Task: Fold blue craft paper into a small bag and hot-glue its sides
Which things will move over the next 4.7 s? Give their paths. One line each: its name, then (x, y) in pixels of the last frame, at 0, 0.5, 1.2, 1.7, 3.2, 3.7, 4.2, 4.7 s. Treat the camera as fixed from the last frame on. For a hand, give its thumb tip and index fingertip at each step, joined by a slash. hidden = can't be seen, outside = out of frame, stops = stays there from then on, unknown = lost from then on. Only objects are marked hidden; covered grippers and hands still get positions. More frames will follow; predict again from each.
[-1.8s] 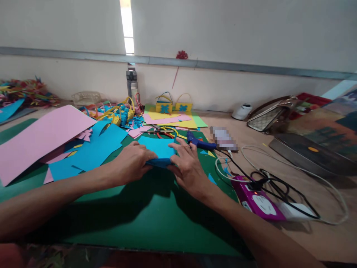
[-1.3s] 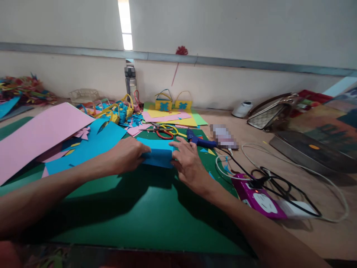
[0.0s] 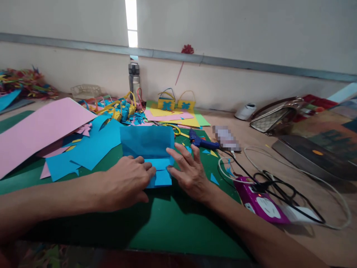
left hand: (145, 196)/(149, 177) (160, 220)/(158, 183) (169, 191)/(167, 173) (173, 165)/(160, 170) (164, 180)/(164, 175) (162, 203)/(162, 174) (158, 193)/(158, 178) (151, 179)/(156, 179)
right hand: (173, 166)/(170, 170) (171, 178)/(167, 174) (179, 182)/(171, 177) (176, 187)/(171, 184) (178, 181)/(174, 179) (168, 180)/(167, 177) (172, 174)/(168, 170) (172, 176)/(168, 175)

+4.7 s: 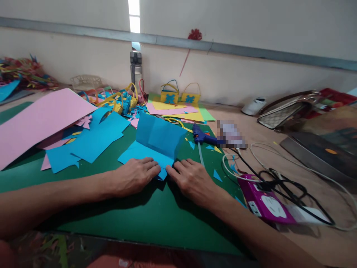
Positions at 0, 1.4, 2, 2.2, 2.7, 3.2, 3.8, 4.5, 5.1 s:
folded blue craft paper: (155, 147) (177, 145) (174, 156) (174, 156) (172, 152) (161, 170) (163, 162) (155, 155) (156, 155)
left hand: (152, 173)/(157, 174) (163, 169)/(170, 171) (170, 167)/(176, 161) (172, 169)/(178, 165) (163, 164)/(164, 155) (158, 171)/(156, 165) (156, 167)/(161, 171) (156, 179)/(162, 176) (153, 183)/(160, 179)
right hand: (174, 171)/(170, 171) (188, 165)/(192, 160) (186, 164)/(197, 131) (187, 165)/(197, 131) (192, 168)/(195, 141) (167, 157)/(165, 165) (170, 156)/(170, 164) (173, 175)/(168, 176) (172, 177)/(169, 176)

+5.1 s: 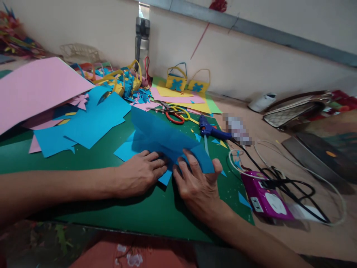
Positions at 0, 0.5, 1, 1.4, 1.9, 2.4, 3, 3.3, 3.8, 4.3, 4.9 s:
left hand: (158, 174)/(164, 171) (158, 175)/(164, 171) (157, 175)/(163, 171) (162, 183)/(165, 171) (165, 200)/(162, 166) (159, 191)/(152, 172) (165, 175)/(166, 168) (164, 169)/(165, 167) (170, 169)/(165, 167) (170, 170)/(166, 167) (172, 171)/(171, 163)
right hand: (180, 170)/(175, 168) (179, 171)/(175, 168) (179, 171)/(175, 168) (178, 171)/(172, 166) (177, 172)/(171, 165) (178, 173)/(171, 165) (177, 172)/(172, 166) (181, 174)/(174, 168) (193, 177)/(181, 166) (201, 161)/(190, 157) (206, 151)/(191, 150)

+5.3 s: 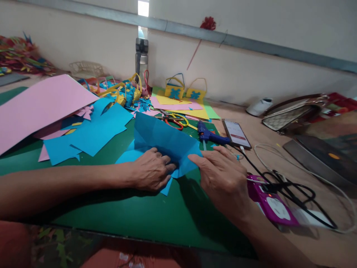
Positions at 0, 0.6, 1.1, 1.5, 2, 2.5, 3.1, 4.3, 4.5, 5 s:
folded blue craft paper: (163, 149) (163, 149) (163, 151) (162, 152) (157, 150) (153, 151) (153, 150) (176, 142) (176, 141) (182, 150)
left hand: (172, 176)/(169, 170) (171, 177)/(171, 169) (163, 181)/(166, 172) (153, 187)/(157, 178) (162, 203)/(169, 168) (169, 200)/(165, 179) (169, 185)/(159, 185) (164, 161)/(167, 156) (163, 161)/(164, 153) (170, 173)/(168, 159)
right hand: (203, 159)/(188, 158) (205, 157)/(191, 156) (209, 159)/(192, 158) (211, 160)/(193, 158) (200, 166)/(183, 159) (193, 167)/(187, 169) (178, 183)/(176, 184) (184, 183)/(182, 176) (192, 177)/(194, 169) (195, 172)/(199, 174)

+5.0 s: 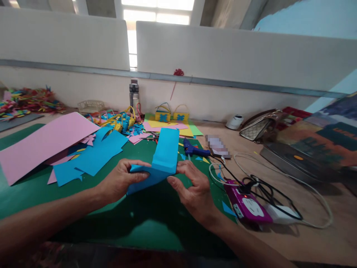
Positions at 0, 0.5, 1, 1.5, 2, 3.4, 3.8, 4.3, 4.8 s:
folded blue craft paper: (159, 160) (159, 162) (156, 171) (154, 179) (158, 174) (150, 170) (150, 168) stops
left hand: (151, 177)/(151, 168) (152, 176)/(152, 172) (149, 169)/(149, 167) (151, 170)/(152, 167) (152, 173)/(152, 170) (151, 179)/(150, 183) (149, 173)/(151, 175) (155, 181)/(151, 182) (156, 183)/(154, 186)
right hand: (169, 174)/(172, 176) (174, 171)/(175, 179) (176, 172)/(174, 177) (173, 183)/(168, 181) (173, 184)/(169, 179) (171, 184)/(165, 181) (170, 178)/(167, 180) (167, 175)/(165, 176) (166, 179)/(160, 172)

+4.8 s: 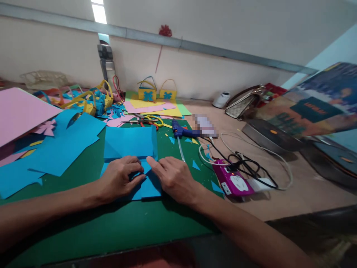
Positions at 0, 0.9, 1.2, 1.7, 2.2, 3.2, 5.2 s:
blue hot glue gun: (182, 131) (176, 127) (176, 125) (206, 125) (193, 175) hidden hidden
right hand: (156, 168)/(148, 160) (179, 136)/(180, 129) (179, 132)/(181, 125) (193, 136)/(193, 137) (188, 190)/(188, 198) unknown

